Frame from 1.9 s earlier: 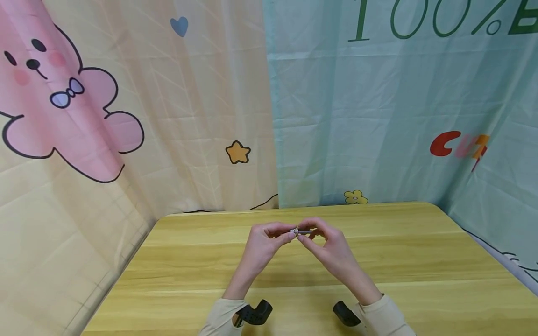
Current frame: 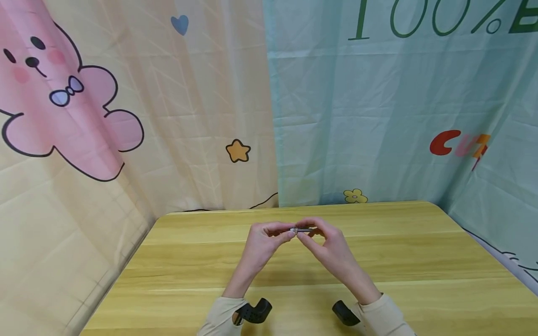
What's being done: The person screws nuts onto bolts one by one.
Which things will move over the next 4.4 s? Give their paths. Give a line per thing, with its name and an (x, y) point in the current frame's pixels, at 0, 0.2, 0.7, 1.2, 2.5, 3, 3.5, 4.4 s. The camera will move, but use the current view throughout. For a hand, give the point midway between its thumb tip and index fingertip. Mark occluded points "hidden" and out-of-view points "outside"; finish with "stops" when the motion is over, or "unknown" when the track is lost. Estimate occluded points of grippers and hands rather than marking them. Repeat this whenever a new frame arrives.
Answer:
silver metal bolt: (301, 230) (301, 230) (303, 232) (303, 230) (295, 231) (291, 233) (288, 242) (288, 249)
silver hex nut: (295, 230) (295, 230) (296, 232) (296, 230) (289, 230) (286, 233) (283, 242) (284, 250)
left hand: (294, 231) (295, 231) (295, 232) (295, 230) (289, 232) (285, 234) (283, 245) (282, 252)
right hand: (295, 231) (295, 233) (296, 235) (297, 232) (298, 234) (294, 237) (292, 245) (293, 252)

